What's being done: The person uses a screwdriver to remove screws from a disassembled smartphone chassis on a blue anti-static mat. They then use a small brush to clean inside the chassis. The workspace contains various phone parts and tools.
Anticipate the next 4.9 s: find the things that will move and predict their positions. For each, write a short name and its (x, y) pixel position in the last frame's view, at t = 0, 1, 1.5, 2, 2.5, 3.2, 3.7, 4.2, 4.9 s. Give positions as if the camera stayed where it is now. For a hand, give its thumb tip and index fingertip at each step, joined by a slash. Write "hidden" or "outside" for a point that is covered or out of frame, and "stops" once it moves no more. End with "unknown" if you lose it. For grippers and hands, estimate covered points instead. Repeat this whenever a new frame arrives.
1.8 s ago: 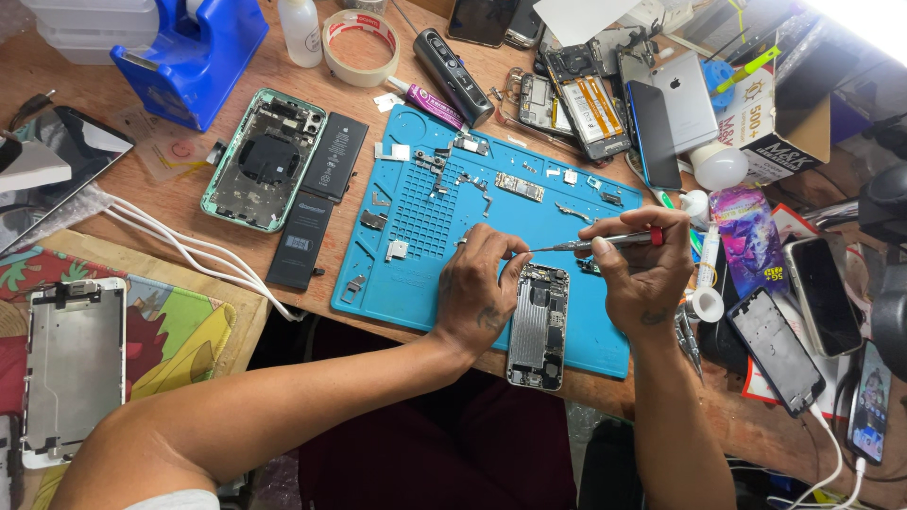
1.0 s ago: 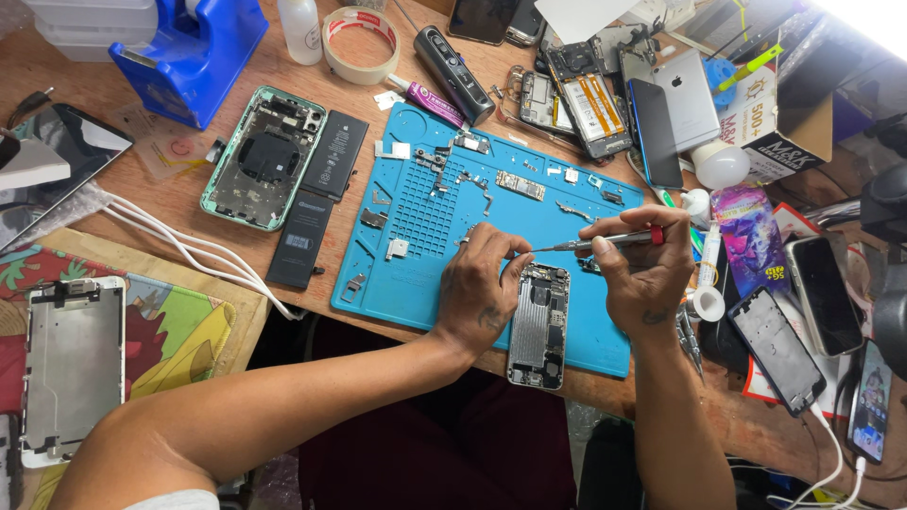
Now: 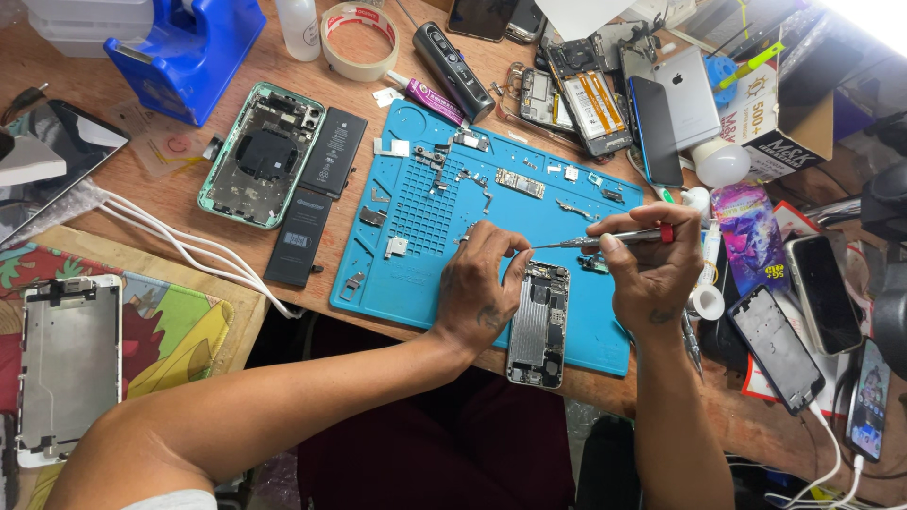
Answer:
precision screwdriver with red cap: (607, 239) (593, 240) (581, 244) (596, 240) (598, 242) (596, 247) (595, 248) (596, 246) (586, 247)
left hand: (530, 254)/(521, 256) (519, 245)/(515, 247) (512, 241)/(511, 238) (524, 261)/(514, 245) (529, 259)/(520, 259) (532, 262)/(521, 261) (532, 263)/(521, 264) (531, 270)/(519, 252) (511, 273)/(513, 256)
right hand: (607, 234)/(641, 213) (595, 235)/(622, 215) (577, 244)/(597, 220) (594, 236)/(625, 214) (598, 236)/(629, 213) (595, 240)/(628, 221) (594, 242)/(627, 222) (593, 238)/(627, 220) (583, 244)/(602, 216)

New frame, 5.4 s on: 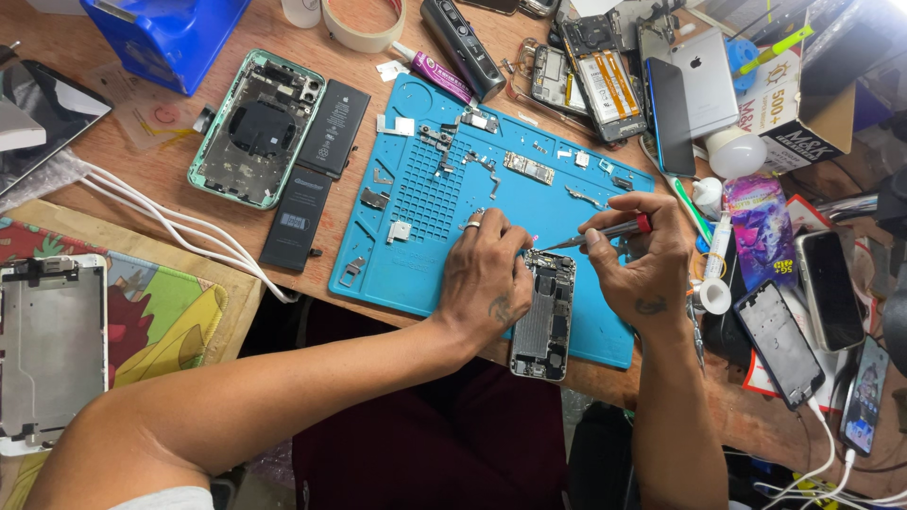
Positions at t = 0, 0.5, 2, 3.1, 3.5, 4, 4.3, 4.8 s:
precision screwdriver with red cap: (598, 235) (600, 236) (594, 244) (605, 271) (604, 268) (602, 269) (606, 272) (611, 273)
left hand: (516, 263)/(519, 247) (517, 262)/(520, 247) (522, 272)/(518, 249) (522, 272)/(520, 249) (522, 272)/(522, 249) (521, 270)/(521, 249) (530, 265)/(523, 252) (535, 259)/(528, 256)
right hand: (593, 232)/(617, 202) (595, 231)/(619, 201) (592, 246)/(616, 231) (601, 275)/(632, 271) (597, 273)/(628, 267) (597, 276)/(627, 273) (605, 277)/(637, 272) (608, 279)/(641, 274)

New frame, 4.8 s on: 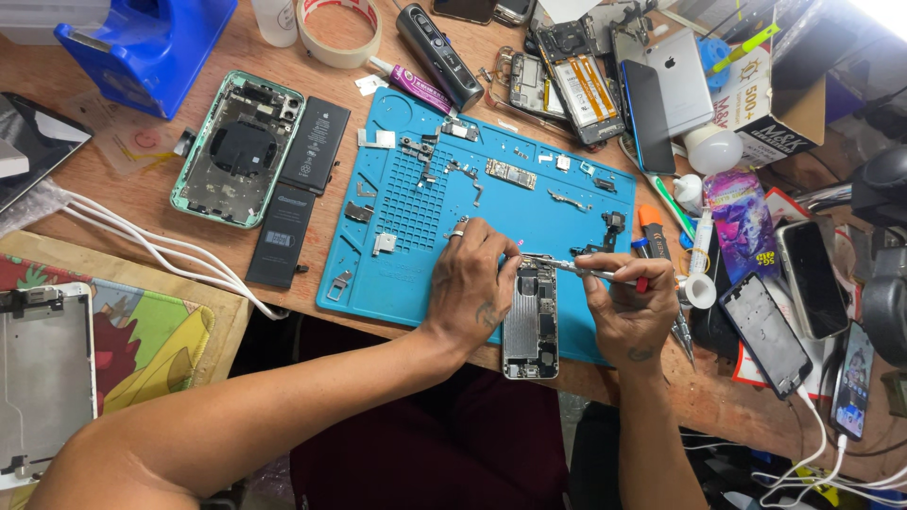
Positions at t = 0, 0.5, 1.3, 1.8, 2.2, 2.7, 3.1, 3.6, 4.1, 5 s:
left hand: (517, 260)/(510, 257) (515, 259)/(510, 256) (504, 273)/(505, 253) (506, 272)/(505, 253) (524, 265)/(514, 253) (526, 263)/(514, 257) (524, 263)/(515, 257) (525, 265)/(513, 262) (525, 266)/(513, 263) (504, 281)/(503, 252)
right hand: (588, 277)/(619, 271) (590, 276)/(621, 269) (588, 266)/(612, 254) (587, 265)/(612, 255) (597, 266)/(622, 254) (605, 266)/(631, 254) (600, 266)/(626, 254) (596, 269)/(624, 257) (593, 269)/(621, 257) (579, 273)/(609, 259)

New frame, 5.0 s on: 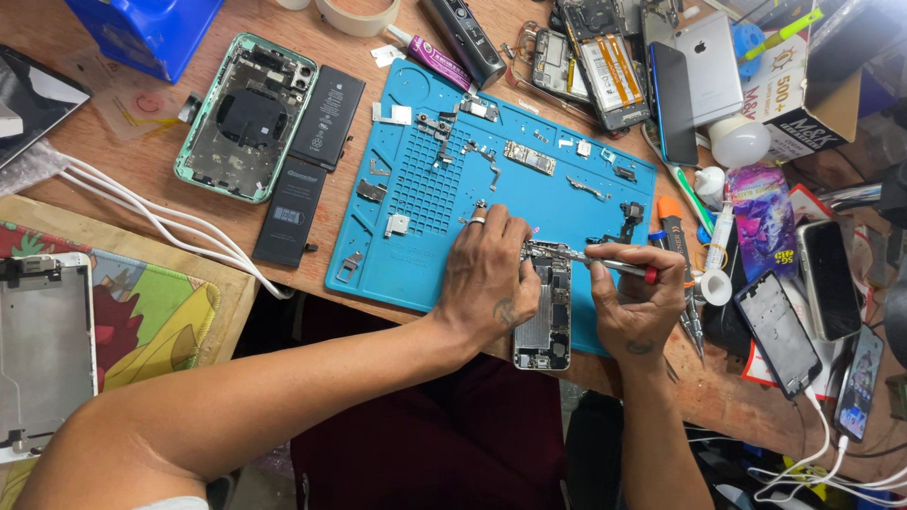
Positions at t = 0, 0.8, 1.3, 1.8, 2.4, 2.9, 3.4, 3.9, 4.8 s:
precision screwdriver with red cap: (601, 264) (580, 245) (581, 236) (588, 231) outside outside outside (619, 26) (620, 243)
right hand: (596, 266)/(629, 252) (569, 246)/(591, 214) (543, 229)/(565, 209) (552, 236)/(571, 206) outside outside outside (597, 26)/(610, 11) (590, 214)/(589, 211)

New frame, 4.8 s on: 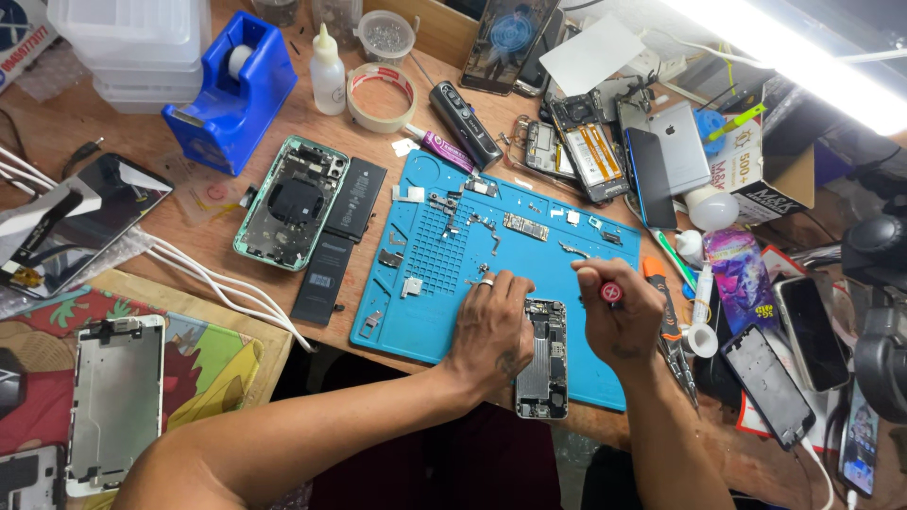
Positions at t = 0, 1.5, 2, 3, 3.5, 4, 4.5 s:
precision screwdriver with red cap: (611, 293) (587, 301) (583, 307) (586, 306) (597, 296) (617, 296) (627, 290)
left hand: (516, 317)/(524, 292) (521, 317)/(527, 294) (520, 319)/(526, 293) (518, 316)/(527, 293) (518, 312)/(525, 291) (521, 313)/(528, 292) (534, 323)/(525, 304)
right hand: (581, 269)/(581, 267) (557, 275)/(564, 272) (555, 277)/(562, 277) (556, 280)/(565, 278) (568, 269)/(575, 268) (592, 269)/(588, 261) (599, 267)/(592, 254)

